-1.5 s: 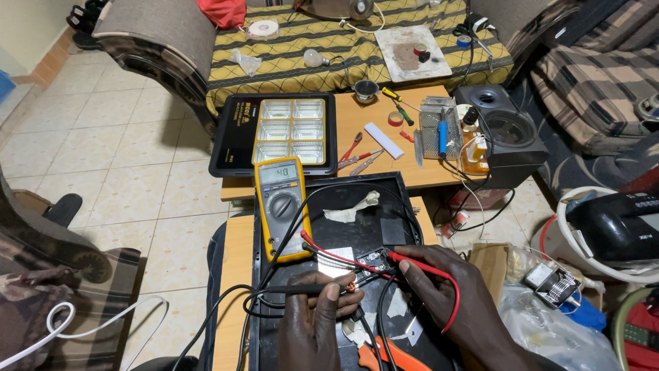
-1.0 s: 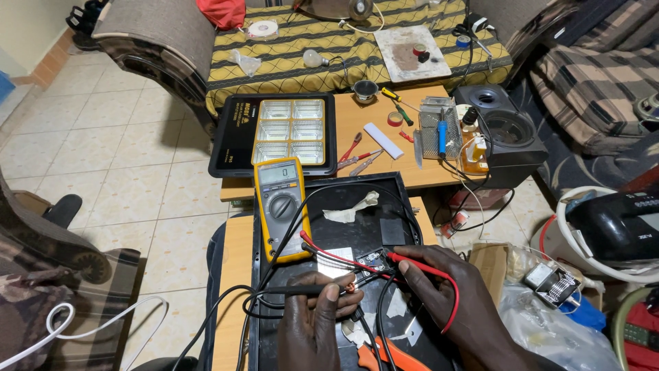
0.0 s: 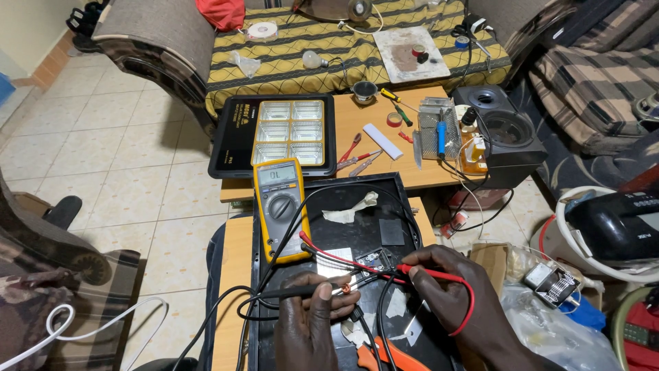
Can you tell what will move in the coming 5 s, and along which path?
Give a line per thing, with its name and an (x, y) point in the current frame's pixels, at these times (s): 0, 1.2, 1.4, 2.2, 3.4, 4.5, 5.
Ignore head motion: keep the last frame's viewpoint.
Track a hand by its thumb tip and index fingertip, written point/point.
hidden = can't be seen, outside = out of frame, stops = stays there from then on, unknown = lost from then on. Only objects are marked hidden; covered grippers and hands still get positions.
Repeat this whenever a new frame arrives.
red test probe: (415, 271) (412, 272) (412, 272) (415, 269) (430, 276) (593, 239) (491, 245)
black test probe: (307, 291) (307, 290) (307, 290) (306, 290) (327, 291) (548, 263) hidden
black cable with orange-tipped connector: (364, 323) (364, 322) (364, 322) (363, 321) (376, 313) stops
left hand: (323, 284)/(326, 281) (323, 283)/(326, 281) (323, 284)/(326, 282) (320, 283)/(323, 281) (343, 293)/(336, 260) (432, 364)/outside (417, 350)/(359, 341)
right hand: (414, 269)/(402, 268) (412, 271)/(399, 270) (412, 272)/(400, 270) (416, 267)/(402, 266) (408, 283)/(395, 275) (570, 218)/(557, 216) (462, 239)/(456, 252)

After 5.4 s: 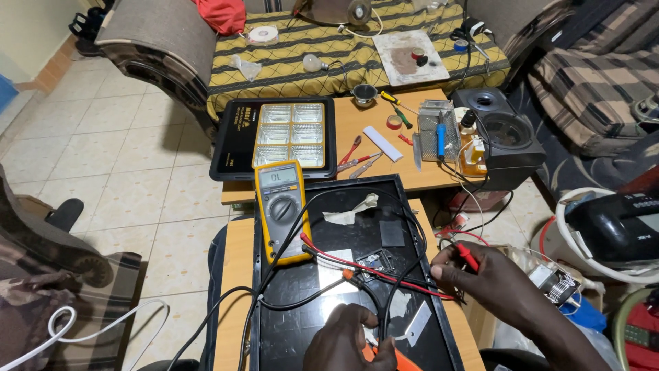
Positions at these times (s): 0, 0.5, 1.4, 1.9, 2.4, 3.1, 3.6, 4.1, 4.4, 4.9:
red test probe: (467, 257) (456, 262) (458, 256) (465, 251) (464, 254) (446, 274) (449, 268) (442, 284) (447, 304) (466, 258)
black cable with orange-tipped connector: (377, 303) (368, 299) (407, 313) (361, 288) (422, 336) stops
left hand: (390, 343)/(372, 327) (388, 338)/(373, 324) (407, 341)/(404, 348) (375, 337)/(367, 311) unknown
right hand: (434, 267)/(440, 278) (424, 272)/(429, 275) (436, 260)/(435, 264) (446, 247)/(444, 246) (439, 250)/(439, 249) (427, 287)/(437, 287) (427, 261)/(435, 273) (414, 290)/(445, 301) (417, 307)/(456, 318) (441, 250)/(451, 269)

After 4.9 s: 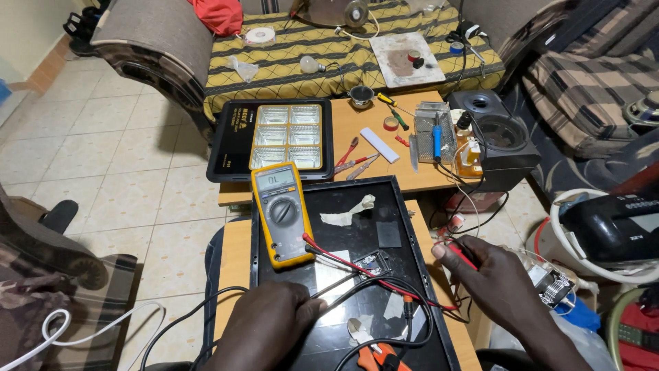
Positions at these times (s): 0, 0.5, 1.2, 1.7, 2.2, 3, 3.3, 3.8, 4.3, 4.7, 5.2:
yellow digital multimeter: (283, 214) (283, 214) (283, 214) (283, 214) (283, 214) (283, 214) (283, 214) (283, 214) (280, 216) (266, 215) (266, 219)
red test probe: (462, 257) (445, 258) (414, 283) (385, 241) (384, 231) (385, 241) (381, 247) (280, 218) (243, 224) (231, 222) (235, 224)
black test probe: (468, 254) (453, 254) (421, 258) (481, 268) (453, 252) (448, 260) (445, 263) (449, 249) (361, 219) (297, 211) (292, 207)
left hand: (328, 303)/(301, 322) (344, 256)/(340, 242) (394, 283)/(409, 251) (376, 261)/(391, 235) (386, 232)/(379, 233) (387, 246)/(382, 241) (384, 250)/(381, 246) (285, 230)/(289, 203) (247, 227)/(250, 217) stops
right hand: (437, 249)/(448, 268) (429, 261)/(442, 242) (425, 266)/(424, 242) (481, 231)/(458, 227) (443, 245)/(448, 254) (428, 260)/(430, 263) (428, 262)/(430, 271) (435, 247)/(418, 238) (346, 218)/(331, 214) (279, 218)/(286, 210) (274, 216)/(288, 200)

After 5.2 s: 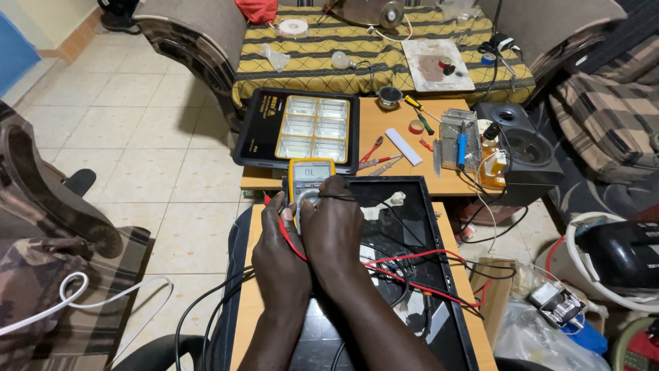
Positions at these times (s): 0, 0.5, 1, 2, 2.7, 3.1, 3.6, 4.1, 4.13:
yellow digital multimeter: (308, 204) (308, 204) (310, 207) (320, 214) stops
red test probe: (272, 206) (273, 207) (282, 219) (288, 201) (287, 197) (365, 227) (393, 247) stops
black test probe: (325, 197) (327, 203) (331, 204) (454, 259) (461, 257) (475, 258) (529, 277) (505, 249) (516, 251)
left hand: (289, 212)/(282, 197) (289, 216)/(279, 193) (292, 216)/(273, 191) (304, 215)/(300, 197) (301, 216)/(297, 193) (374, 229)/(373, 200) (404, 250)/(401, 245) (402, 260)/(387, 268) (401, 261)/(386, 267)
right hand: (307, 203)/(322, 189) (317, 206)/(317, 194) (318, 209)/(319, 202) (473, 248)/(461, 249) (479, 244)/(465, 247) (476, 248)/(460, 254) (529, 261)/(514, 268) (516, 239)/(483, 247) (526, 240)/(495, 249)

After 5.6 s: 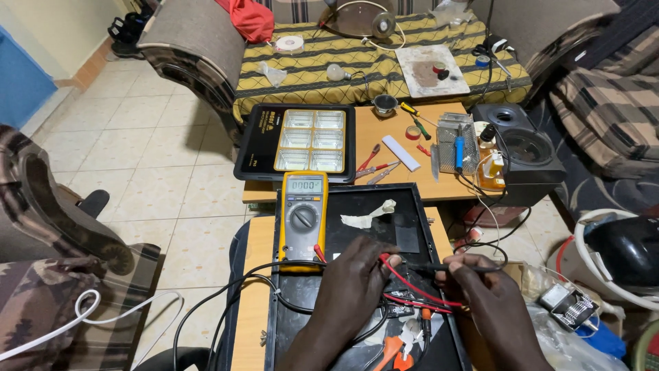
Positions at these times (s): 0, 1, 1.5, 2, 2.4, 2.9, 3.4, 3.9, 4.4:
red test probe: (387, 259) (391, 263) (389, 262) (392, 273) stops
left hand: (395, 260)/(399, 251) (393, 262)/(394, 260) (390, 260)/(393, 261) (396, 271)/(399, 271) stops

